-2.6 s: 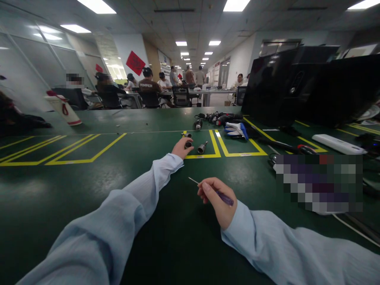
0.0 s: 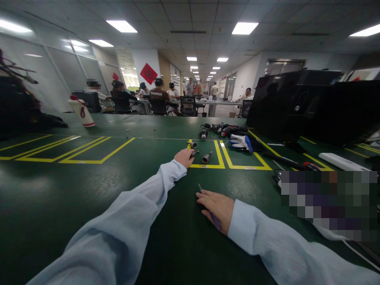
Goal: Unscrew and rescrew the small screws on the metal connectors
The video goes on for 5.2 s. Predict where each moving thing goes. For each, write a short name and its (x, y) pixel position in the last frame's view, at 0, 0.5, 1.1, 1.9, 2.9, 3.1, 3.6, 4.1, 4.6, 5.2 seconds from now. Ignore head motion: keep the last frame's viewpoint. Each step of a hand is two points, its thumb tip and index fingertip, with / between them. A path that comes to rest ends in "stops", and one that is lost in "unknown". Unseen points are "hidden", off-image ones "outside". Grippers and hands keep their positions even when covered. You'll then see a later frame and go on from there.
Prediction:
purple-handled screwdriver: (210, 211) (210, 211) (208, 212) (208, 211) (204, 227) (203, 226) (214, 216) (215, 214) (205, 211) (195, 214)
metal connector: (194, 154) (176, 199) (177, 203) (180, 210) (178, 202) (177, 201) (176, 192) (179, 194) (180, 190) (179, 193)
left hand: (194, 158)/(195, 152) (180, 197)/(181, 194) (199, 221)/(197, 205) (186, 228)/(183, 212) (192, 256)/(186, 217) (189, 251)/(183, 216) (179, 203)/(182, 193) (180, 204)/(185, 191) (180, 202)/(184, 184) (181, 196)/(182, 186)
right hand: (205, 213)/(196, 204) (205, 214)/(197, 205) (203, 214)/(194, 205) (204, 213)/(196, 206) (192, 239)/(189, 216) (192, 237)/(189, 216) (202, 205)/(200, 226) (197, 208)/(202, 234) (197, 205)/(194, 211) (188, 210)/(186, 215)

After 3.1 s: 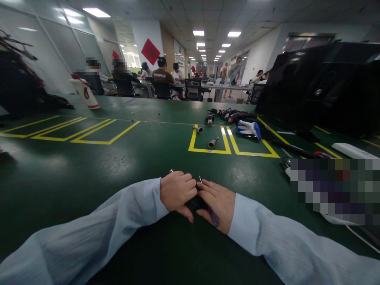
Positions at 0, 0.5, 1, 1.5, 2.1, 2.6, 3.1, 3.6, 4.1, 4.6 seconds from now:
purple-handled screwdriver: (209, 204) (221, 195) (222, 194) (213, 191) (202, 193) (207, 193) (210, 200) (212, 199) (202, 201) (203, 190)
metal connector: (182, 182) (181, 174) (184, 176) (185, 172) (184, 175) (183, 174) (182, 177) (182, 179) (183, 177) (182, 174)
left hand: (196, 224)/(189, 195) (186, 182)/(189, 174) (187, 183)/(192, 172) (187, 182)/(190, 165) (188, 176)/(189, 167) (187, 175)/(187, 168) (187, 176)/(186, 171) (187, 178)/(187, 173) (187, 178)/(188, 172) (184, 178)/(186, 166)
right hand: (198, 212)/(195, 194) (209, 185)/(206, 203) (204, 188)/(209, 211) (204, 184)/(201, 190) (196, 189)/(193, 193) (197, 190)/(196, 197) (197, 198)/(198, 206) (198, 196)/(199, 205) (190, 203)/(196, 212) (194, 188)/(191, 192)

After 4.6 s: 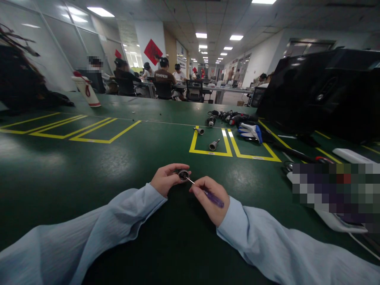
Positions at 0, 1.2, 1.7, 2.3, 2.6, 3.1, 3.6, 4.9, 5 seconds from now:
purple-handled screwdriver: (205, 192) (200, 194) (200, 192) (210, 180) (209, 181) (205, 187) (212, 176) (205, 184) (204, 186)
metal connector: (183, 175) (183, 175) (186, 175) (187, 175) (186, 173) (188, 174) (188, 170) (184, 171) (184, 171)
right hand: (196, 190)/(193, 194) (191, 193)/(189, 195) (193, 191)/(191, 194) (198, 177)/(197, 183) (199, 177)/(197, 182) (194, 183)/(191, 185) (204, 172)/(204, 175) (194, 181)/(192, 185) (193, 184)/(191, 187)

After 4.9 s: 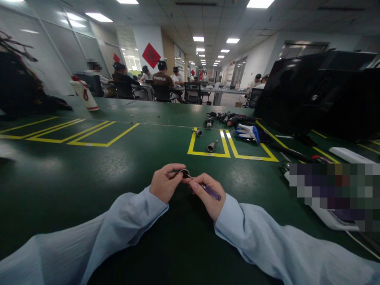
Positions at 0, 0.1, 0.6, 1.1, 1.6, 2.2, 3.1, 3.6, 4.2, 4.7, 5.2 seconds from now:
purple-handled screwdriver: (203, 186) (202, 188) (203, 190) (203, 191) (205, 184) (204, 187) (199, 192) (214, 190) (198, 182) (208, 185) (200, 189)
right hand: (192, 183)/(191, 187) (192, 186)/(190, 189) (192, 187)/(188, 190) (193, 188)/(189, 191) (195, 181)/(193, 185) (193, 184)/(189, 186) (192, 189)/(187, 193) (201, 176)/(208, 199) (184, 183)/(194, 198) (197, 175)/(196, 192) (189, 185)/(189, 195)

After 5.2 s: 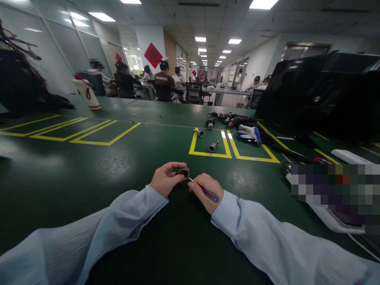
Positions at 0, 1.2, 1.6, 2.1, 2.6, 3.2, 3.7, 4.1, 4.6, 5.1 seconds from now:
purple-handled screwdriver: (202, 188) (197, 200) (198, 200) (218, 231) (221, 229) (209, 237) (212, 227) (211, 232) (217, 237) (210, 228)
metal connector: (183, 173) (182, 174) (182, 174) (148, 139) (148, 134) stops
metal connector: (213, 146) (213, 146) (213, 146) (213, 146) (213, 146) (213, 146) (213, 146) (216, 144) (207, 180) (198, 178)
left hand: (188, 177)/(185, 167) (188, 175)/(184, 169) (187, 172)/(183, 168) (152, 141)/(151, 136) (150, 136)/(147, 130) (206, 243)/(218, 218) (205, 198)/(215, 193) (220, 149)/(213, 140) (209, 180)/(210, 173) (198, 200)/(207, 187)
right hand: (191, 185)/(191, 194) (185, 193)/(189, 201) (185, 195)/(189, 201) (203, 227)/(206, 233) (205, 228)/(211, 233) (197, 237)/(188, 222) (202, 225)/(190, 211) (199, 229)/(190, 218) (204, 232)/(194, 223) (201, 230)/(190, 209)

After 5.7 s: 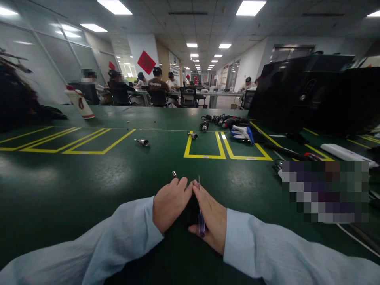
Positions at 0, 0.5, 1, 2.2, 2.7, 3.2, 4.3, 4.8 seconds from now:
purple-handled screwdriver: (201, 212) (201, 213) (220, 190) (218, 194) (213, 185) (204, 194) (199, 201) (199, 202)
left hand: (185, 191)/(190, 189) (185, 189)/(191, 186) (186, 187)/(188, 172) (189, 191)/(191, 175) (184, 191)/(188, 171) (186, 186)/(187, 171) (187, 184)/(189, 176) (187, 184)/(188, 176)
right hand: (193, 230)/(192, 187) (195, 223)/(192, 189) (211, 180)/(207, 194) (203, 189)/(201, 202) (201, 178)/(201, 190) (197, 191)/(191, 191) (195, 199)/(188, 198) (194, 200)/(187, 199)

